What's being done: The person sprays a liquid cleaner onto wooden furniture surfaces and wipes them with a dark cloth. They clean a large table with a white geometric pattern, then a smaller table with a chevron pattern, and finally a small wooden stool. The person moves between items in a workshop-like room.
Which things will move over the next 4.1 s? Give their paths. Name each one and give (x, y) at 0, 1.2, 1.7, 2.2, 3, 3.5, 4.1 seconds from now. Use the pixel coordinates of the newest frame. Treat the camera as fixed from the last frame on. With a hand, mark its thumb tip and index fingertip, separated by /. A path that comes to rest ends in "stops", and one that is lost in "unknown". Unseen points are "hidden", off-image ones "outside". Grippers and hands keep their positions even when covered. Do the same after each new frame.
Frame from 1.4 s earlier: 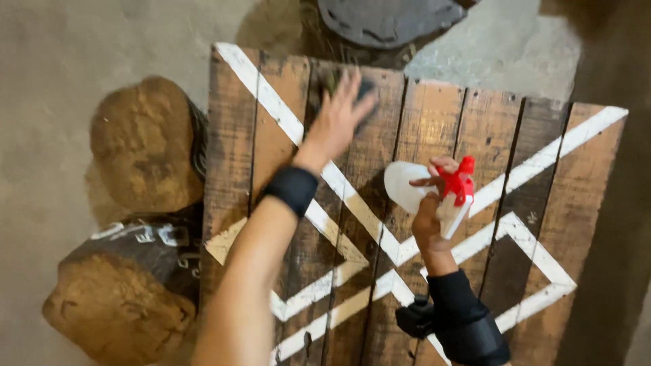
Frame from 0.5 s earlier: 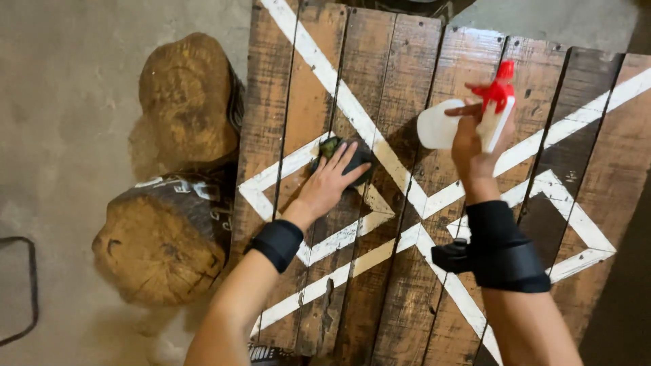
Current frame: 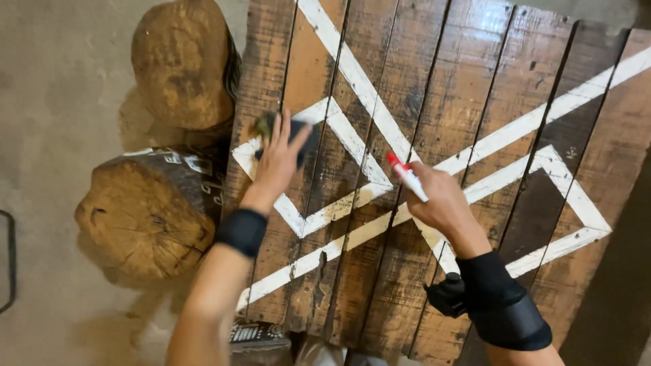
white spray bottle with red nozzle: (411, 183) (395, 327) outside outside outside (335, 341) (349, 299)
dark cleaning cloth: (284, 136) (323, 293) (309, 308) (324, 315) (235, 329) (284, 295) (276, 235)
left hand: (281, 151)/(312, 123) (316, 310)/(341, 292) (305, 322)/(324, 302) (323, 328)/(341, 312) (236, 336)/(219, 323) (295, 299)/(298, 281) (275, 246)/(287, 216)
right hand: (415, 195)/(409, 172) (404, 343)/(387, 311) outside/(389, 360) outside/(378, 361) outside/(333, 360) (333, 344)/(324, 327) (345, 301)/(337, 277)

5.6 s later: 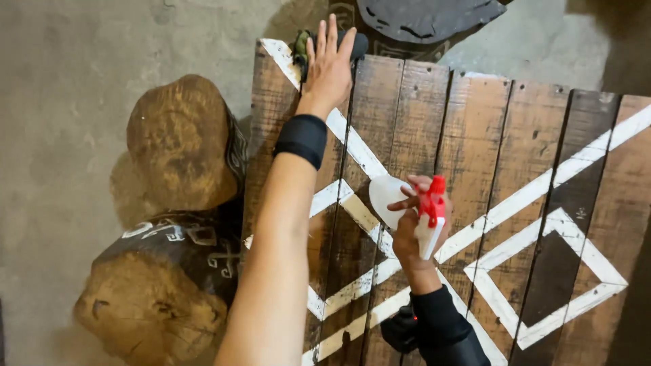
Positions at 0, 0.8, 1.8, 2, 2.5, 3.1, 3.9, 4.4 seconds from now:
white spray bottle with red nozzle: (412, 206) (412, 205) (378, 144) (342, 126) (387, 171) (377, 174) (383, 230) (383, 227)
dark cleaning cloth: (329, 48) (301, 90) (281, 138) (279, 137) (281, 44) (274, 130) (260, 243) (273, 104)
left hand: (336, 66)/(352, 27) (289, 106)/(317, 74) (284, 165)/(304, 132) (287, 162)/(304, 132) (288, 57)/(301, 18) (272, 151)/(298, 127) (267, 258)/(278, 227) (273, 111)/(292, 78)
right hand: (410, 204)/(422, 186) (409, 202)/(423, 180) (368, 132)/(357, 118) (337, 129)/(336, 115) (393, 157)/(390, 139) (371, 159)/(374, 142) (378, 213)/(378, 197) (387, 230)/(404, 209)

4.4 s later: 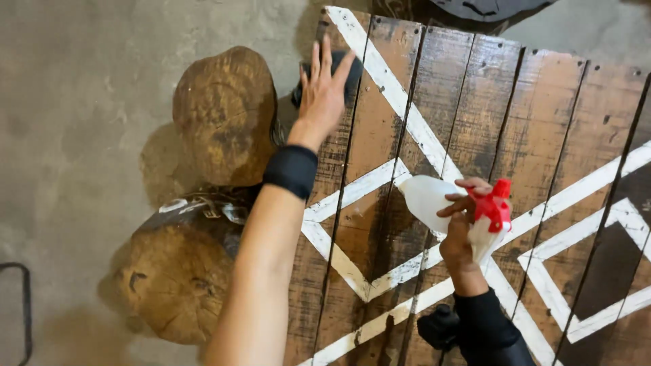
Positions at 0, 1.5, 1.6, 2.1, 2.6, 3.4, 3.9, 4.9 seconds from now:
white spray bottle with red nozzle: (456, 207) (417, 322) (407, 310) (394, 320) outside outside (419, 339) (445, 315)
dark cleaning cloth: (329, 80) (312, 216) (317, 187) (309, 276) outside outside (329, 270) (323, 306)
left hand: (327, 88)/(352, 53) (323, 222)/(332, 198) (327, 194)/(338, 167) (307, 290)/(327, 265) outside outside/(302, 360) (343, 278)/(353, 259) (318, 321)/(343, 294)
right hand: (462, 210)/(479, 190) (411, 303)/(410, 290) (404, 303)/(404, 282) (389, 312)/(385, 289) outside outside/(369, 354) (411, 328)/(402, 309) (437, 305)/(450, 292)

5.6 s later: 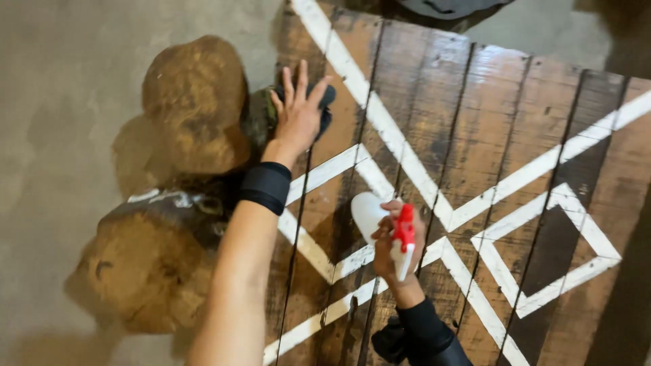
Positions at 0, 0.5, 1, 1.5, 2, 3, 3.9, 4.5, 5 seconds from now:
white spray bottle with red nozzle: (387, 226) (383, 230) outside outside outside outside outside outside outside
dark cleaning cloth: (302, 109) (305, 124) outside outside outside outside outside outside outside
left hand: (318, 106)/(329, 75) (304, 136)/(337, 104) outside/(302, 339) outside outside outside outside outside outside
right hand: (420, 216)/(397, 211) (411, 216)/(393, 208) outside/(463, 360) outside outside outside outside outside outside

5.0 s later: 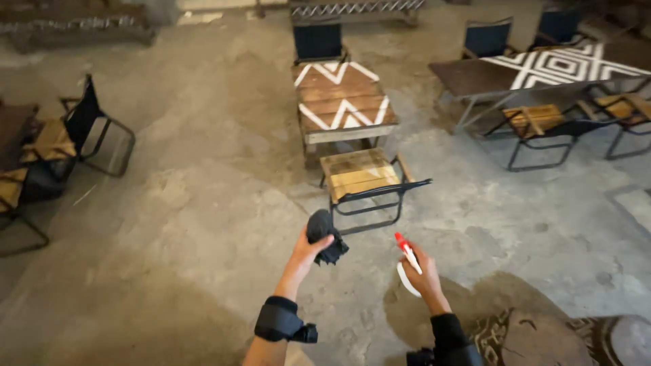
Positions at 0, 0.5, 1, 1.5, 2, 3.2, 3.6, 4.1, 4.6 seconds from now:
white spray bottle with red nozzle: (409, 266) (348, 187) (355, 135) (350, 99) (358, 105) (370, 112) (375, 108) (367, 91) (356, 89)
dark cleaning cloth: (325, 236) (280, 157) (302, 110) (314, 77) (342, 81) (374, 106) (393, 112) (382, 86) (377, 110)
left hand: (331, 238)/(326, 222) (280, 154)/(283, 146) (302, 105)/(303, 105) (314, 82)/(313, 76) (341, 85)/(344, 83) (367, 114)/(378, 114) (387, 116)/(398, 116) (362, 96)/(374, 93) (358, 91)/(364, 93)
right hand: (405, 260)/(404, 245) (348, 183)/(348, 168) (358, 125)/(359, 118) (351, 97)/(353, 90) (360, 105)/(366, 101) (369, 114)/(376, 112) (374, 109)/(382, 107) (364, 87)/(379, 87) (368, 109)/(373, 104)

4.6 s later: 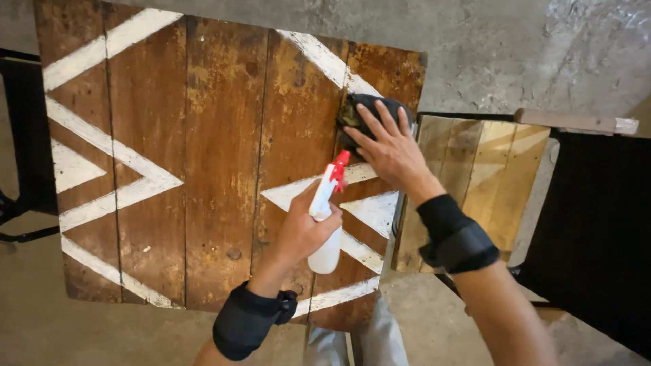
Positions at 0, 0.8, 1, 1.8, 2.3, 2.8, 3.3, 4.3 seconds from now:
white spray bottle with red nozzle: (325, 216) (320, 265) (326, 279) outside outside outside outside outside
dark cleaning cloth: (373, 122) (365, 167) (375, 77) (335, 258) (346, 248) (344, 229) (378, 196) (338, 273)
left hand: (340, 213)/(345, 183) (333, 257)/(327, 235) (337, 279)/(331, 253) outside/(313, 353) outside outside outside (351, 362)/(336, 342)
right hand: (360, 152)/(347, 126) (389, 189)/(345, 166) (363, 98)/(358, 70) (350, 272)/(322, 255) (355, 276)/(344, 258) (355, 255)/(341, 241) (395, 220)/(383, 207) (365, 271)/(344, 270)

